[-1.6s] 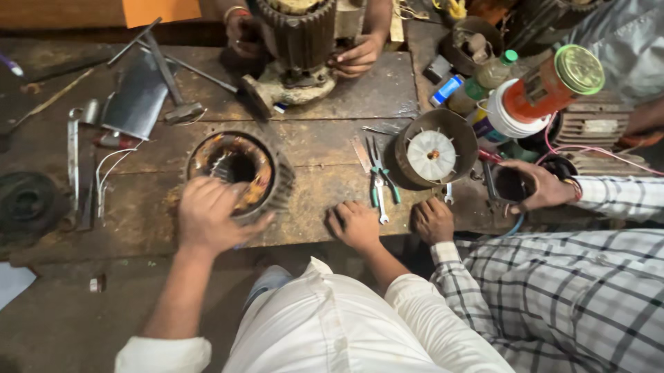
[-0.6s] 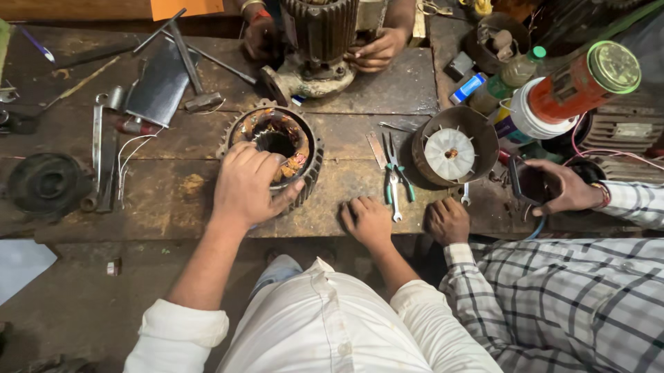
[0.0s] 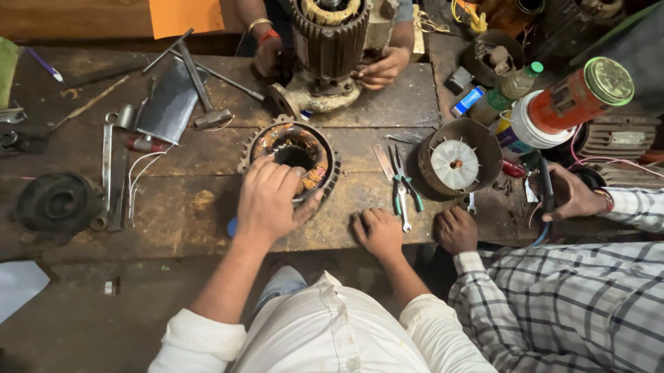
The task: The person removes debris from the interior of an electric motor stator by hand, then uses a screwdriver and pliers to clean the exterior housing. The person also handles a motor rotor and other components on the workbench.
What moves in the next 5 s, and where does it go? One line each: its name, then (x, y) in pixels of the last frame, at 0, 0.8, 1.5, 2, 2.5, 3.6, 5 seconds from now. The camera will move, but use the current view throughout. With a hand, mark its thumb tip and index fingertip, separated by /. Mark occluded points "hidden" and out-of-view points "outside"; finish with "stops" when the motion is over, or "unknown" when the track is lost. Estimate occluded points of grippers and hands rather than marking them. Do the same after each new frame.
left hand: (320, 193)/(300, 175) (313, 176)/(305, 158) (297, 173)/(293, 176) (295, 174)/(291, 177) (294, 174)/(292, 177) (289, 172)/(291, 171) (289, 170)/(291, 173)
right hand: (356, 220)/(365, 220) (367, 213)/(376, 215) (363, 215)/(373, 218) stops

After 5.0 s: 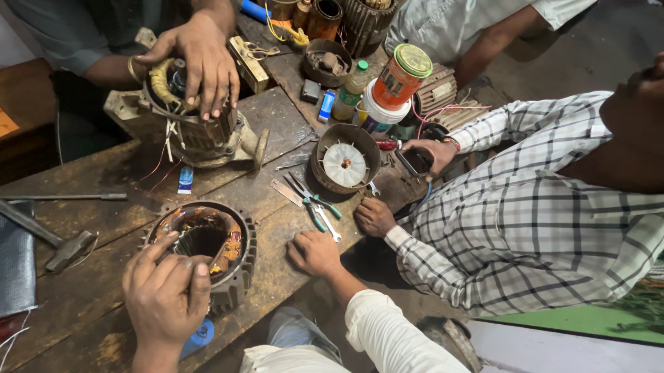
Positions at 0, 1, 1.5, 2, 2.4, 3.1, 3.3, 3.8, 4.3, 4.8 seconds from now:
left hand: (202, 261)/(205, 260) (203, 262)/(204, 259) (204, 261)/(204, 257) (203, 260)/(205, 259) (202, 258)/(205, 259) (194, 263)/(197, 262) (189, 263)/(189, 265) (180, 261)/(185, 261) stops

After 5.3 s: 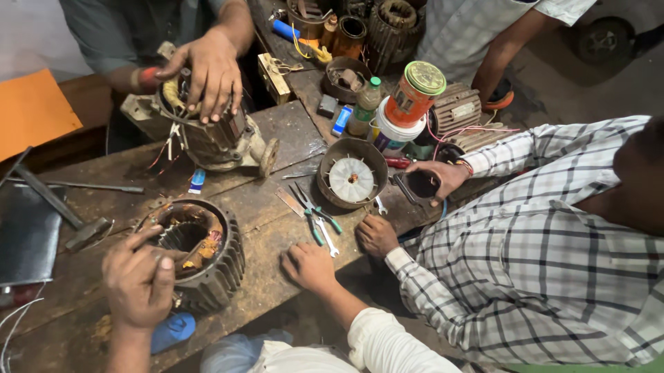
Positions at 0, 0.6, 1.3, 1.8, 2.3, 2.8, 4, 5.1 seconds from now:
left hand: (167, 255)/(177, 256) (174, 254)/(179, 256) (196, 252)/(173, 227) (201, 253)/(196, 248) (202, 236)/(190, 246) (193, 261)/(184, 245) (192, 265)/(186, 244) (169, 318)/(152, 305)

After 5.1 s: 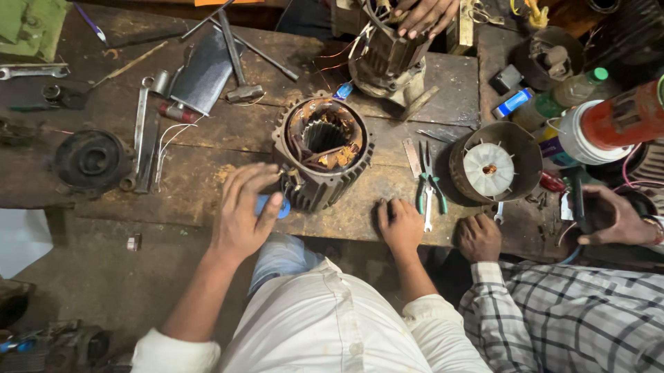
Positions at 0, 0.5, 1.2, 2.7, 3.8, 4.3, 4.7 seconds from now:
finned motor stator with copper windings and attached blue capacitor: (324, 145) (323, 145) (302, 148) stops
left hand: (281, 194)/(273, 176) (325, 182)/(315, 154) (344, 155)/(315, 164) (281, 172)/(293, 158) (305, 197)/(295, 164) (311, 186)/(295, 170) (301, 175)/(296, 167)

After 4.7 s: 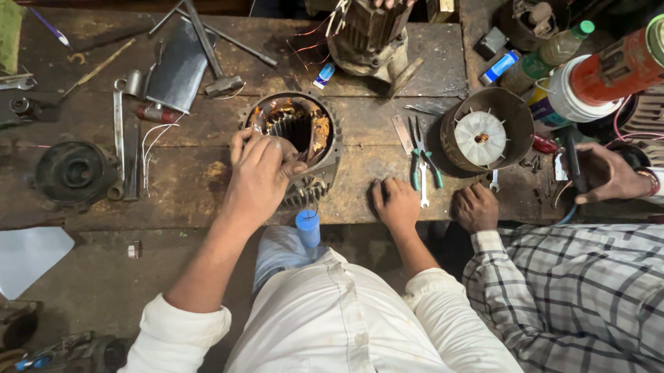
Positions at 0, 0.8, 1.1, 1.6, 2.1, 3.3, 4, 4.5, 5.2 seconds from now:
left hand: (292, 165)/(286, 157) (292, 181)/(273, 146) (275, 190)/(250, 153) (255, 176)/(244, 151) (272, 144)/(275, 132) (258, 155)/(259, 129) (258, 152)/(260, 127) (260, 150)/(258, 123) (293, 223)/(289, 210)

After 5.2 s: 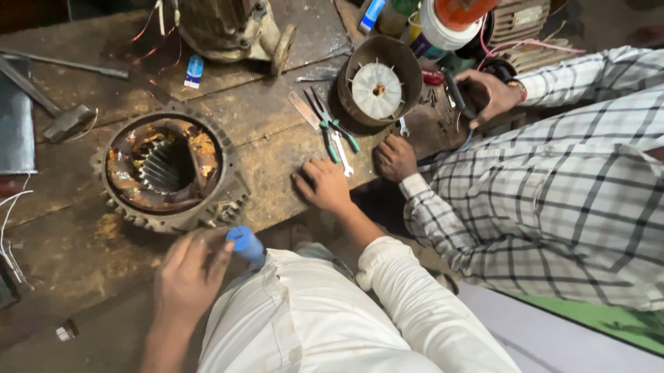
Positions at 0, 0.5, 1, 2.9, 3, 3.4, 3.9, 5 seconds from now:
round black motor end cover: outside outside outside hidden hidden (307, 185) (288, 165) (288, 175)
round metal fan cover with white fan: (380, 84) (380, 84) (380, 84) (371, 79) (370, 73) (336, 29) (336, 40) (336, 40)
left hand: (225, 248)/(214, 236) (233, 263)/(221, 249) (201, 291)/(190, 283) unknown
right hand: (295, 177)/(305, 172) (367, 97)/(354, 101) (358, 140)/(351, 142) (377, 124)/(375, 109) (376, 118)/(374, 102) (348, 63)/(340, 56) (339, 118)/(333, 94) (424, 106)/(422, 97)

